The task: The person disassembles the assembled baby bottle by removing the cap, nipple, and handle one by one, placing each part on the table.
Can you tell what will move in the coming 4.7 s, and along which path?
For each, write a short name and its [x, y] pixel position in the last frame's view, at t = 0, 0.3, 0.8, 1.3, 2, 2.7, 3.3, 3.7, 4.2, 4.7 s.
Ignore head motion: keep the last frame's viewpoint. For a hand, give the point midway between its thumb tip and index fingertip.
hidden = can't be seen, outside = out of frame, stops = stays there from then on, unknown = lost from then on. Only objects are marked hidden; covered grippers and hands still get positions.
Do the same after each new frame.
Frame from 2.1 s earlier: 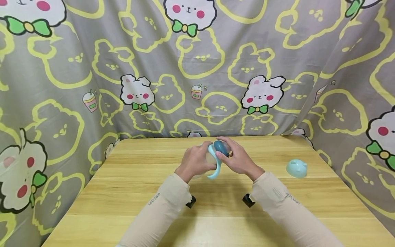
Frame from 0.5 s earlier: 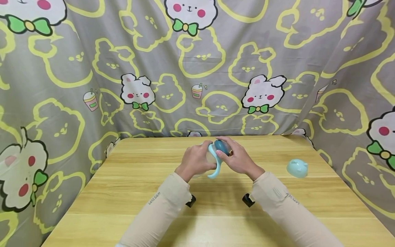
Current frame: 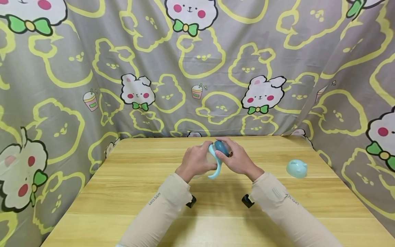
dark teal nipple ring: [222, 148] [221, 148] [223, 147] [225, 148] [230, 149] [238, 152] [244, 155] [248, 156] [252, 157] [257, 159]
right hand: [216, 146] [216, 147] [217, 146] [219, 146] [224, 147] [231, 151] [238, 152] [243, 154] [248, 156] [253, 158]

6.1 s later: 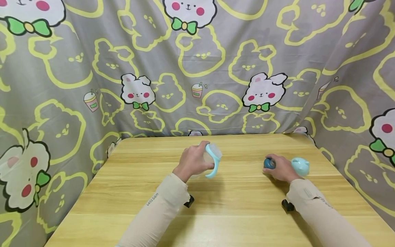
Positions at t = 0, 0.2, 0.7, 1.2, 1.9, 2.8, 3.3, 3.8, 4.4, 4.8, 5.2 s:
translucent baby bottle body: [207, 158] [207, 158] [207, 157] [207, 158] [206, 158] [207, 156] [206, 153] [204, 150] [203, 147] stops
light blue bottle handle: [212, 154] [212, 155] [212, 154] [212, 154] [211, 154] [211, 152] [210, 150] [208, 146] [207, 143] stops
left hand: [211, 154] [211, 154] [211, 154] [211, 154] [210, 154] [208, 153] [208, 149] [207, 148] [207, 145] stops
right hand: [266, 164] [267, 164] [268, 165] [268, 166] [270, 163] [256, 151] [243, 150] [230, 152] [217, 158] [212, 161] [213, 161]

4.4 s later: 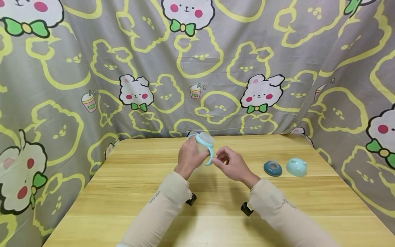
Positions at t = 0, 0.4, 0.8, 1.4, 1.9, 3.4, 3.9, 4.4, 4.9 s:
light blue bottle handle: [205, 143] [204, 142] [204, 142] [204, 142] [206, 142] [209, 139] [211, 137] [213, 134] [217, 133]
right hand: [215, 159] [211, 161] [212, 161] [213, 159] [215, 156] [218, 153] [219, 152] [221, 150] [224, 149]

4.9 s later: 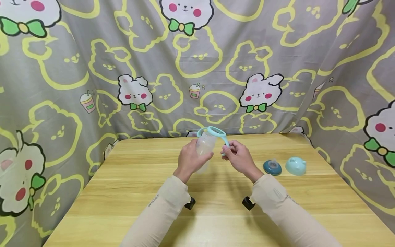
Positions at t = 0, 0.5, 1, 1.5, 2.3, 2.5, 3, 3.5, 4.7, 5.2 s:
light blue bottle handle: [216, 132] [219, 134] [223, 136] [224, 139] [228, 142] [229, 143] [230, 145] [232, 147] [234, 151] [234, 153]
right hand: [224, 148] [227, 150] [230, 151] [233, 152] [237, 155] [238, 156] [239, 157] [241, 158] [242, 163] [243, 164]

